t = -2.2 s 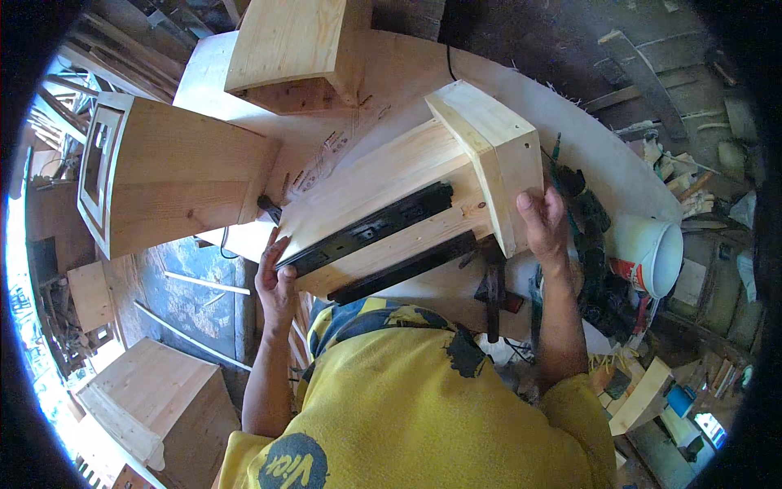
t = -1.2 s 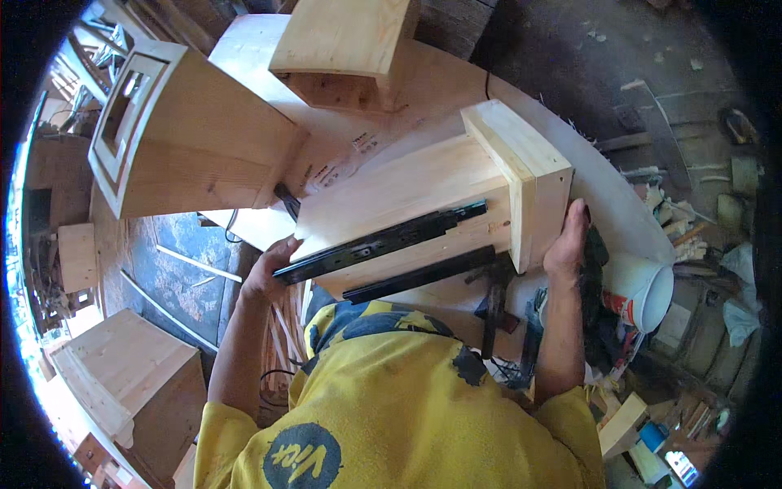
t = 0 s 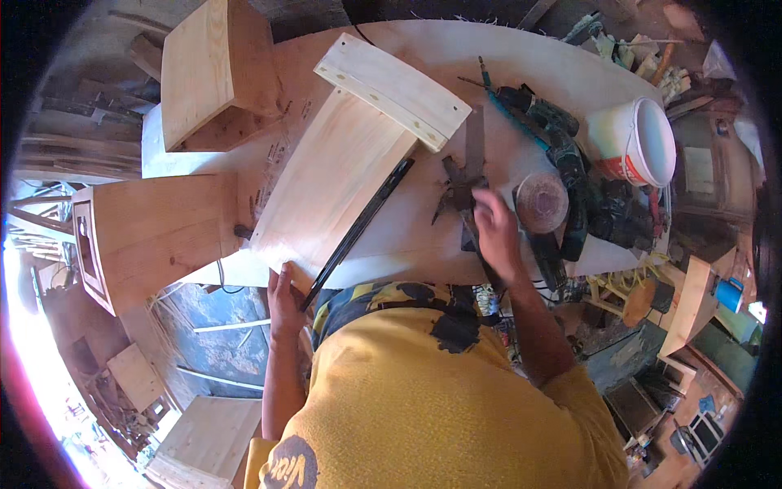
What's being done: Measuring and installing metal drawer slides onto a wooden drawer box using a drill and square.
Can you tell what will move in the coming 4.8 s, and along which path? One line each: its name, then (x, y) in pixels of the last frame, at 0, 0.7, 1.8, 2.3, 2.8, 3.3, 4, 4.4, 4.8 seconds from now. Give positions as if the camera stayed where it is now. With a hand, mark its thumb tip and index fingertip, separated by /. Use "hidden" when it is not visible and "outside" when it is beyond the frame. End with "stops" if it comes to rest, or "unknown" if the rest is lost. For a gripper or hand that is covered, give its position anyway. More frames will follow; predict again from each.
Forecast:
try square with red handle: (474, 159) (501, 200) (640, 214) (408, 163) (385, 135) (377, 132) (378, 128) (369, 124) (323, 133)
left hand: (286, 266)/(292, 261) (348, 251)/(341, 210) (361, 243)/(340, 198) (407, 256)/(366, 181) (391, 234)/(385, 172) (387, 230)/(383, 171) (391, 230)/(383, 173) (394, 228)/(385, 173) (391, 228)/(390, 171)
right hand: (482, 211)/(481, 192) (496, 259)/(500, 236) (656, 332)/(656, 299) (412, 220)/(406, 215) (389, 201)/(373, 202) (391, 202)/(377, 204) (389, 209)/(376, 207) (395, 207)/(386, 209) (584, 411)/(583, 364)

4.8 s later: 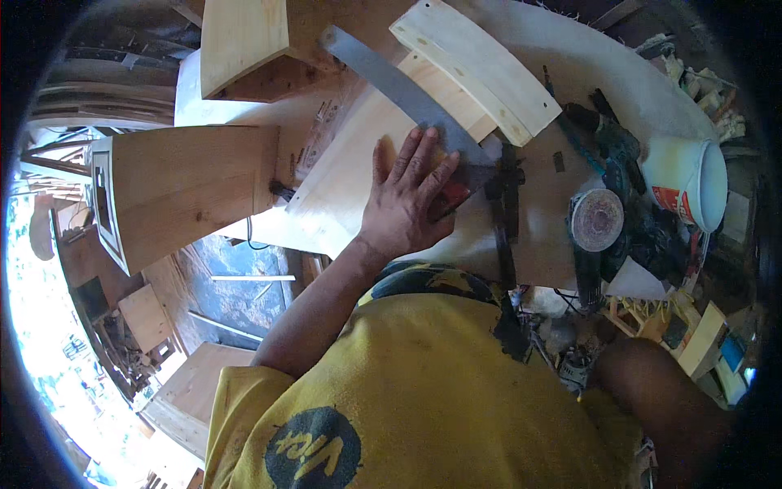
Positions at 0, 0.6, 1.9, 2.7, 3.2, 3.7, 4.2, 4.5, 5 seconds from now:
short pencil: hidden hidden hidden (524, 174) (533, 183) (555, 194) (450, 84) (420, 70) (412, 71)
left hand: (446, 214)/(458, 154) (448, 215)/(461, 156) (446, 209)/(455, 150) (438, 218)/(453, 158) (442, 216)/(455, 156) (452, 219)/(456, 158) (466, 219)/(462, 163) stops
right hand: (623, 466)/(636, 426) (616, 462)/(622, 449) (523, 163)/(524, 151) (534, 185)/(536, 179) (535, 194)/(534, 185) (540, 190)/(540, 179) (461, 89)/(445, 73) (427, 80)/(417, 60) (419, 79)/(410, 64)

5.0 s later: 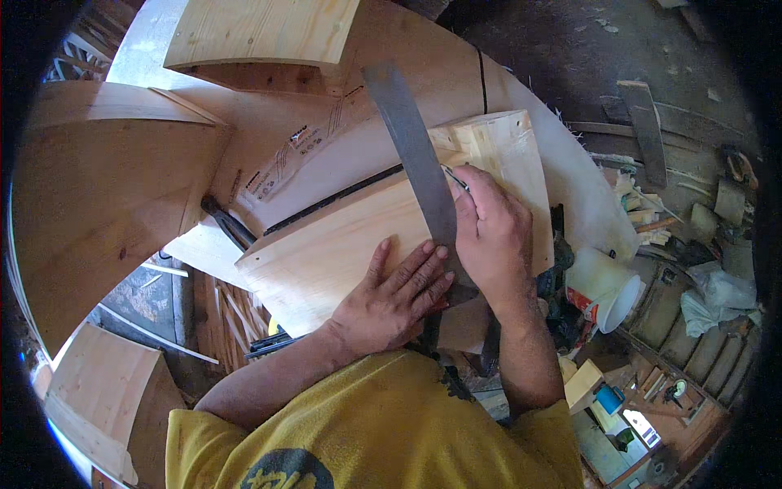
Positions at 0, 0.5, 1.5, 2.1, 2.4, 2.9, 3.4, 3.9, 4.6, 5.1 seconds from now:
wooden drawer box with metal slides: (397, 222) (397, 222) (397, 222) (390, 229) (395, 233) (410, 221) (411, 222) (413, 204) (427, 197) (427, 197)
try square with red handle: (425, 181) (427, 181) (490, 230) (594, 145) (579, 143) (594, 173) (593, 175) (569, 170) (448, 243) (428, 250)
short pencil: (457, 178) (460, 184) (504, 282) hidden hidden hidden hidden hidden (484, 282) (446, 314)
left hand: (432, 315)/(452, 272) (434, 318)/(452, 272) (446, 372)/(470, 334) (234, 221)/(270, 230) (252, 236)/(276, 235) (248, 289)/(256, 265) (254, 311)/(251, 270) (279, 302)/(263, 268) (432, 361)/(431, 322) (418, 321)/(424, 285)
right hand: (460, 191)/(460, 170) (465, 193)/(464, 175) (504, 294)/(504, 289) (593, 163)/(583, 163) (582, 162)/(573, 166) (598, 193)/(582, 195) (580, 191)/(572, 182) (560, 187)/(552, 176) (490, 297)/(492, 287) (453, 324)/(446, 316)

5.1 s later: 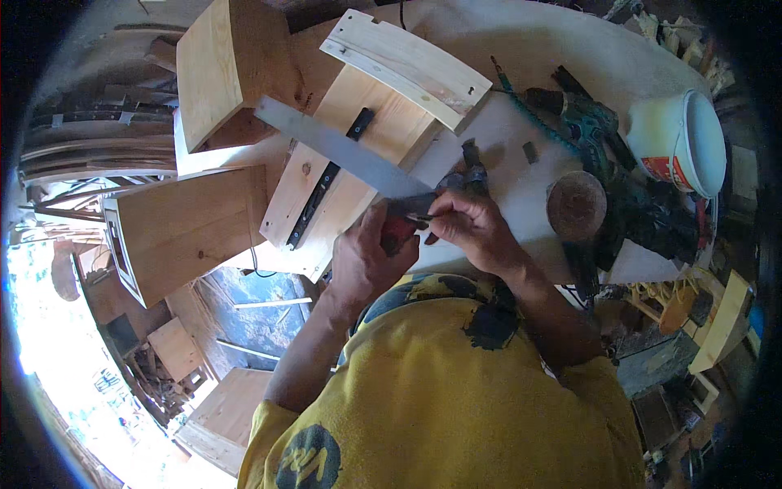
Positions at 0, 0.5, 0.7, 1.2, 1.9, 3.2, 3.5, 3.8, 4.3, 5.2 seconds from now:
try square with red handle: (364, 165) (356, 126) (357, 120) (360, 123) (360, 127) (363, 123) (364, 119) (364, 116) (366, 114) (369, 122)
short pencil: (423, 218) (416, 178) (416, 176) (415, 179) (414, 186) (442, 139) (422, 136) (414, 133) (420, 124) (479, 170)
left hand: (411, 239)/(392, 199) (408, 222)/(388, 165) (404, 221)/(397, 157) unknown
right hand: (433, 226)/(430, 223) (426, 186)/(428, 187) (426, 184)/(426, 185) (426, 187)/(426, 186) (426, 192)/(425, 191) (452, 149)/(451, 134) (441, 147)/(432, 129) (435, 147)/(426, 133) (436, 134)/(429, 120) (489, 185)/(486, 163)

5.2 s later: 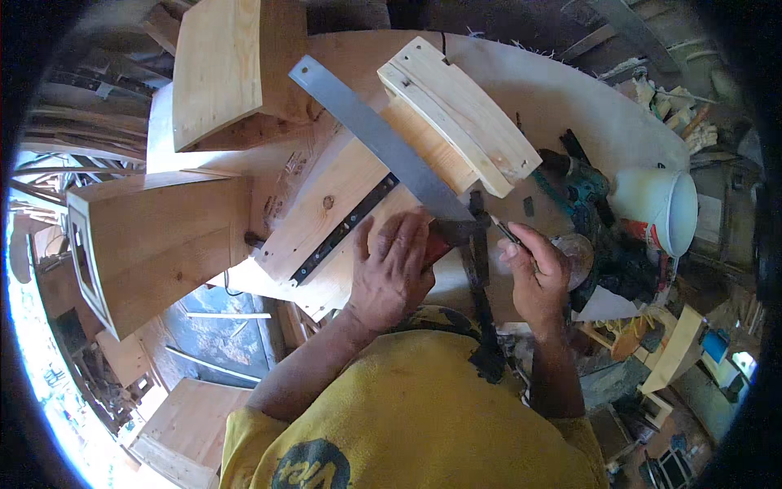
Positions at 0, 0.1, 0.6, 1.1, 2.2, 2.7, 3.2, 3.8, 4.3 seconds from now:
try square with red handle: (401, 161) (412, 178) (169, 282) (389, 173) (404, 155) (401, 163) (390, 153) (364, 130) (369, 134)
short pencil: (506, 231) (514, 237) (611, 202) (493, 216) (480, 230) (499, 227) (432, 139) (395, 124) (397, 127)
left hand: (425, 268)/(430, 220) (420, 277)/(421, 233) (164, 427)/(144, 349) (299, 143)/(309, 138) (346, 157)/(321, 135) (352, 155)/(327, 134) (353, 156)/(330, 135) (360, 158)/(335, 136) (360, 158)/(336, 140)
right hand: (513, 246)/(513, 226) (518, 250)/(518, 229) (602, 214)/(604, 185) (497, 226)/(499, 219) (486, 239)/(491, 224) (503, 235)/(507, 221) (457, 161)/(449, 141) (419, 139)/(411, 122) (427, 140)/(420, 130)

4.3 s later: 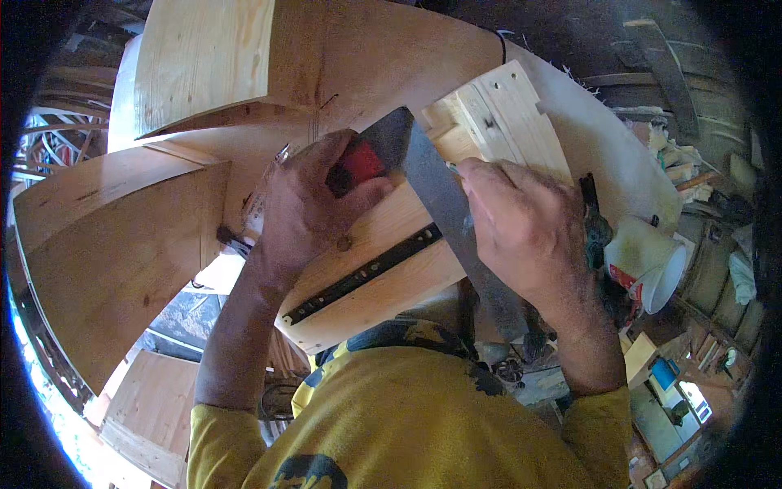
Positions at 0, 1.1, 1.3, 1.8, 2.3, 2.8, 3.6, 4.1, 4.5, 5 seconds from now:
wooden drawer box with metal slides: (422, 214) (406, 202) (397, 198) (406, 200) (405, 205) (397, 199) (408, 205) (402, 215) (395, 212) (399, 221)
try square with red handle: (434, 189) (586, 172) (541, 203) (542, 229) stops
short pencil: (452, 167) (589, 170) (574, 192) (535, 246) (496, 291) hidden hidden hidden hidden hidden
teal cordless drill: (596, 232) (596, 232) (596, 232) (596, 232) (596, 232) (587, 226) (655, 314) (591, 408) (575, 402) (589, 382)
left hand: (388, 187)/(357, 152) (335, 320)/(294, 288) (334, 318)/(293, 289) (320, 308)/(295, 283) (321, 316)/(293, 294) (326, 312)/(298, 288) (348, 308)/(328, 265) (370, 307)/(370, 251) (377, 311)/(374, 253) (379, 320)/(376, 260)
right hand: (486, 196)/(481, 181) (588, 169)/(585, 168) (554, 162)/(550, 154) (522, 237)/(525, 233) (499, 300)/(508, 296) (573, 243)/(582, 236) (635, 333)/(646, 316) (575, 413)/(593, 361) (553, 398)/(574, 351) (563, 389)/(594, 343)

